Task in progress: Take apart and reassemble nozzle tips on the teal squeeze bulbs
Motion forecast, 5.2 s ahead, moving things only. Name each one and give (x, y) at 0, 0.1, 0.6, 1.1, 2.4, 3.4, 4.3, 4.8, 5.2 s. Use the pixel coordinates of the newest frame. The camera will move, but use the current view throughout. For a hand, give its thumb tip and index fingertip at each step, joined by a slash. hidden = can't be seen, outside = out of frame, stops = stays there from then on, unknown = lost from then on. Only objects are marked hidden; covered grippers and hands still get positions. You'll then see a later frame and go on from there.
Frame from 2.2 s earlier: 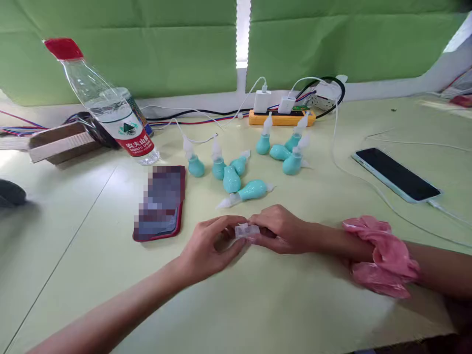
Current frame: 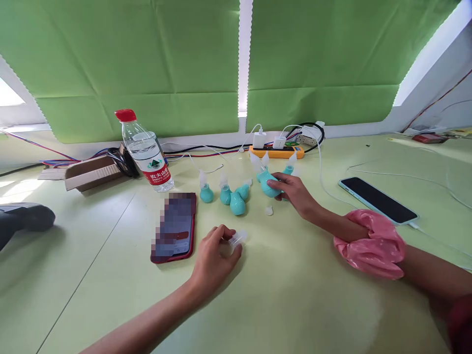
teal squeeze bulb: (269, 184) (263, 188) (257, 200) stops
teal squeeze bulb: (237, 205) (237, 205) (237, 205) (237, 205) (264, 227) (266, 239) (238, 247) (233, 259) (232, 262)
clear plastic nozzle connector: (237, 240) (237, 239) (239, 239) (241, 237) (236, 229) (251, 243) (228, 223) (249, 247) (249, 250)
white silicone nozzle tip: (269, 210) (269, 210) (269, 210) (269, 210) (269, 210) (269, 210) (273, 209) (264, 232) (260, 244)
white silicone nozzle tip: (254, 159) (254, 161) (266, 184) (261, 184) stops
clear plastic nozzle connector: (259, 169) (258, 171) (262, 191) stops
left hand: (236, 246)/(233, 241) (236, 247)/(233, 241) (238, 247)/(236, 239) (239, 245)/(238, 236) (235, 233)/(236, 224) (249, 250)/(252, 243) (229, 219)/(236, 219) (250, 255)/(247, 247) (253, 258)/(253, 246)
right hand: (268, 180)/(265, 184) (262, 184)/(260, 189) (257, 201)/(265, 199) (248, 216)/(244, 208) (270, 239)/(261, 224) (258, 256)/(254, 246) (272, 221)/(271, 213) (271, 239)/(265, 234) (265, 250)/(257, 251)

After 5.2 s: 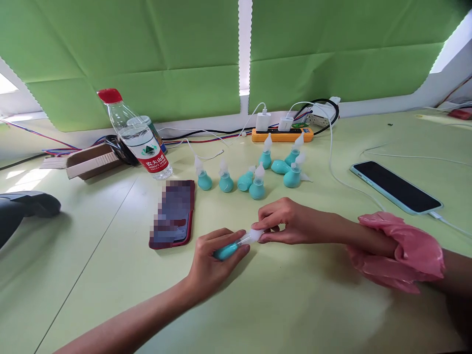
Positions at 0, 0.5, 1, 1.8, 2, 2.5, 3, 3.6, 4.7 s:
teal squeeze bulb: (226, 251) (226, 256) (244, 139) (246, 159) stops
teal squeeze bulb: (204, 182) (204, 182) (204, 182) (200, 176) (282, 234) (284, 225) (275, 233) stops
clear plastic nozzle connector: (244, 240) (243, 241) (253, 112) (245, 147) stops
white silicone nozzle tip: (255, 235) (253, 236) (260, 94) (245, 140) stops
white silicone nozzle tip: (198, 162) (198, 162) (192, 161) (178, 157) (234, 207) (234, 211) hidden hidden hidden
clear plastic nozzle connector: (200, 170) (200, 170) (196, 168) (187, 165) (256, 220) (264, 214) (257, 221) stops
left hand: (248, 248)/(249, 236) (246, 250)/(249, 236) (206, 108)/(207, 78) (192, 152)/(189, 141) (257, 212)/(250, 205) (249, 218)/(244, 214) (248, 222)/(253, 218) (245, 226)/(253, 226) (246, 226)/(253, 222)
right hand: (260, 240)/(252, 241) (256, 246)/(248, 242) (252, 114)/(266, 111) (275, 164)/(270, 147) (287, 265)/(271, 207) (270, 224)/(273, 218) (261, 227)/(270, 223) stops

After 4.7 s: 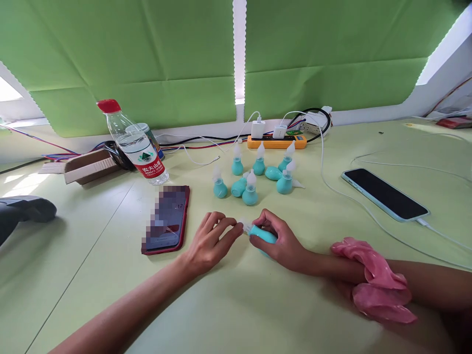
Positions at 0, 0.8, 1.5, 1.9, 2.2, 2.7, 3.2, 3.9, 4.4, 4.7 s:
left hand: (236, 232)/(243, 228) (237, 235)/(244, 234) (240, 242)/(240, 237) (238, 242)/(240, 235) (242, 231)/(243, 230) (240, 233)/(245, 232) (235, 232)/(243, 231) (238, 226)/(239, 232) (228, 218)/(228, 222) (226, 217)/(230, 216)
right hand: (252, 237)/(260, 231) (252, 241)/(259, 232) (251, 239)/(259, 233) (251, 241)/(261, 236) (252, 238)/(259, 232) (252, 241)/(262, 235) (251, 236)/(261, 231) (252, 237)/(262, 231) (252, 233)/(260, 225) (249, 245)/(251, 231)

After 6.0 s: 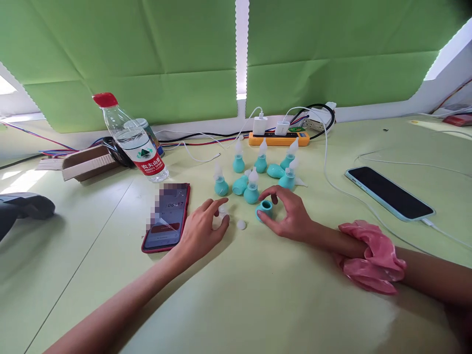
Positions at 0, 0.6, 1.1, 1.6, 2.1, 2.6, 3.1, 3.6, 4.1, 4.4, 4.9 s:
teal squeeze bulb: (251, 194) (256, 195) (276, 227) (290, 204) (277, 230) (290, 236) (292, 231) (289, 233) (291, 226) (289, 223) (278, 224)
white silicone nozzle tip: (254, 175) (255, 175) (247, 189) hidden hidden hidden hidden hidden hidden hidden hidden
clear plastic nozzle connector: (253, 183) (256, 194) (260, 206) (273, 177) (261, 202) (268, 207) (268, 202) (266, 203) (263, 204) (266, 197) (254, 212)
left hand: (226, 216)/(227, 201) (260, 179)/(251, 179) (260, 194)/(257, 206) (247, 208)/(242, 205) (242, 205)/(242, 198) (268, 216)/(271, 213) (262, 211)/(273, 209) (263, 219)/(257, 221) (248, 203)/(247, 211) (239, 207)/(238, 211) (256, 195)/(247, 216)
right hand: (261, 213)/(262, 201) (269, 209)/(275, 198) (267, 221)/(263, 212) (286, 187)/(281, 191) (268, 205)/(258, 212) (274, 206)/(268, 225) (276, 200)/(266, 220) (274, 203)/(268, 222) (272, 200)/(266, 220) (270, 203)/(267, 216) (258, 228)/(263, 230)

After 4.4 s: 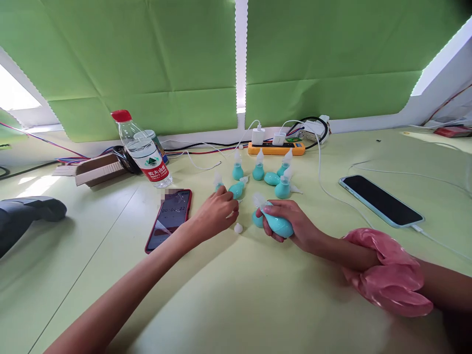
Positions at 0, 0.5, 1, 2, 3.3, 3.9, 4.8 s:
teal squeeze bulb: (279, 224) (270, 225) (276, 252) (278, 208) hidden (281, 201) (281, 201)
teal squeeze bulb: (219, 188) (219, 188) (219, 188) (219, 188) (269, 222) (274, 229) (279, 228)
clear plastic nozzle connector: (260, 202) (249, 215) (238, 217) (240, 222) stops
clear plastic nozzle connector: (218, 182) (218, 182) (218, 182) (218, 182) (254, 200) (258, 204) (258, 202)
left hand: (236, 211)/(236, 215) (250, 199)/(243, 219) (255, 201)/(231, 226) (223, 186)/(217, 163) (235, 199)/(239, 197) (257, 213)/(257, 205) (251, 210)/(257, 209)
right hand: (263, 207)/(261, 219) (252, 229)/(258, 232) (261, 266)/(264, 264) (275, 206)/(274, 203) (262, 208)/(259, 213) (263, 207)/(259, 220) (266, 204)/(261, 220)

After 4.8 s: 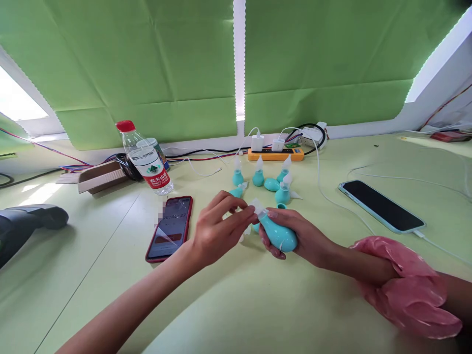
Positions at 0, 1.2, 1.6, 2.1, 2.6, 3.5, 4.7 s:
teal squeeze bulb: (280, 235) (278, 236) (274, 232) (272, 231) (269, 255) (308, 206) (291, 214)
teal squeeze bulb: (237, 193) (237, 193) (237, 193) (237, 193) (237, 193) (236, 195) (259, 257)
left hand: (251, 217)/(258, 216) (254, 230)/(259, 223) (250, 215)/(251, 222) (235, 220)/(235, 224) (264, 233)/(244, 260) (241, 201)/(236, 196) (248, 234)/(242, 228)
right hand: (267, 211)/(262, 227) (269, 220)/(267, 234) (265, 216)/(259, 224) (256, 233)/(257, 235) (254, 270)/(261, 272) (302, 202)/(297, 201) (265, 245)/(254, 240)

